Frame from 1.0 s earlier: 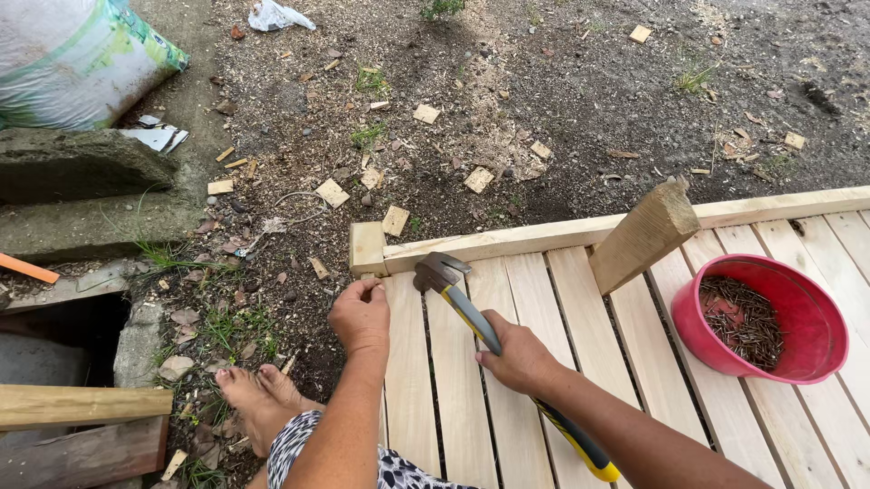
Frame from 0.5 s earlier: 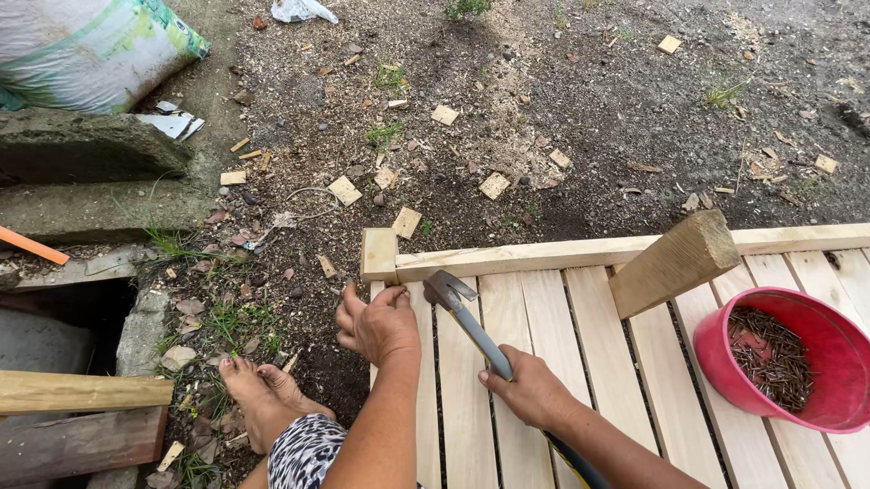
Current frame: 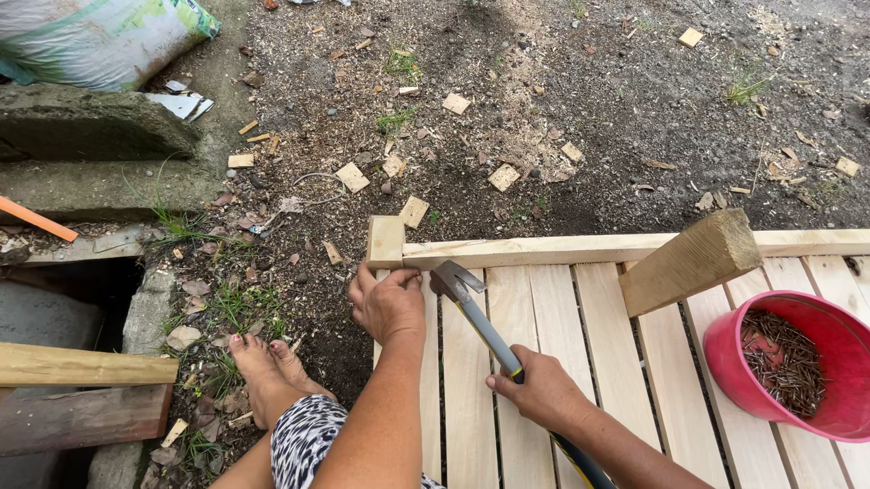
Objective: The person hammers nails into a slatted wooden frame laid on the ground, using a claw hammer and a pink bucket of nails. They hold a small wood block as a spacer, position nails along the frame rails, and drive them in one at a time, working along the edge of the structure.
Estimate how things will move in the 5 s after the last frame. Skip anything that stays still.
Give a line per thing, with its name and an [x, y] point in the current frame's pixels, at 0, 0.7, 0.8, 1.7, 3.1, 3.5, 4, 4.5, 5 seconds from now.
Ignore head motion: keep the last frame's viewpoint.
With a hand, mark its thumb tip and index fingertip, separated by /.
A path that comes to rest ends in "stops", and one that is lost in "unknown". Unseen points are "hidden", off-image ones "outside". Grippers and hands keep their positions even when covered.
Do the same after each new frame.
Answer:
claw hammer with grey, black and yellow handle: [503, 356] [511, 358] [509, 357] [518, 352] [503, 338] [505, 340] [547, 330] [601, 358] [580, 343]
left hand: [422, 274]/[420, 272] [419, 282]/[418, 276] [419, 282]/[419, 278] [411, 298]/[415, 292] [408, 306]/[411, 297] [406, 301]/[408, 291] [469, 275]/[470, 259] [636, 333]/[662, 321] [746, 391]/[735, 389]
right hand: [486, 379]/[510, 384] [505, 390]/[531, 395] [502, 385]/[528, 389] [504, 375]/[531, 382] [501, 369]/[523, 382] [501, 366]/[525, 374] [549, 360]/[568, 360] [587, 370]/[599, 370] [587, 367]/[596, 366]

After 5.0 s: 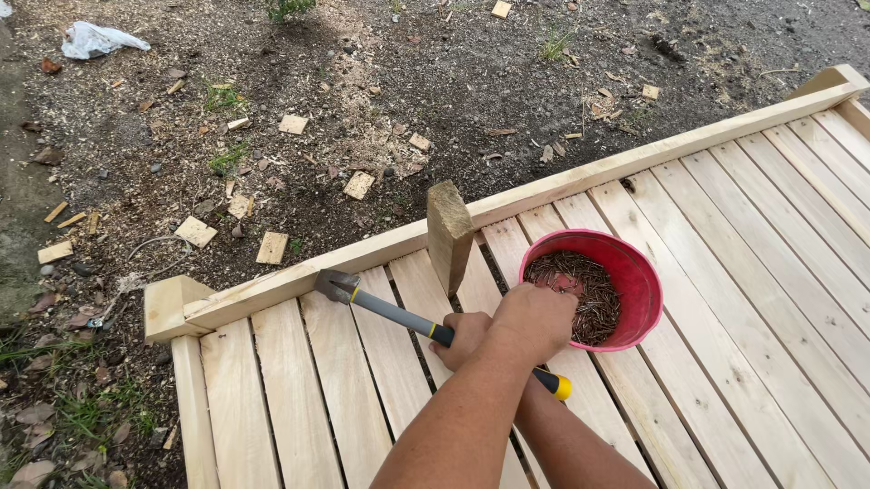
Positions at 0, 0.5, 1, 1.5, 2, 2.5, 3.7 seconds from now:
claw hammer with grey, black and yellow handle: [424, 327] [424, 330] [430, 325] [435, 318] [448, 322] [441, 311] [420, 336]
small metal nail: hidden hidden hidden [530, 259] [453, 317] [296, 353] [255, 321]
left hand: [566, 320]/[562, 320] [565, 328]/[573, 319] [569, 287]/[570, 290] [544, 260]/[548, 266] [447, 303]/[448, 301] [303, 351]/[304, 352] [256, 318]/[261, 309]
right hand: [434, 348]/[446, 343] [436, 352]/[449, 347] [439, 346]/[456, 341] [446, 343]/[462, 333] [444, 338]/[454, 329] [446, 336]/[466, 334] [423, 365]/[442, 359]

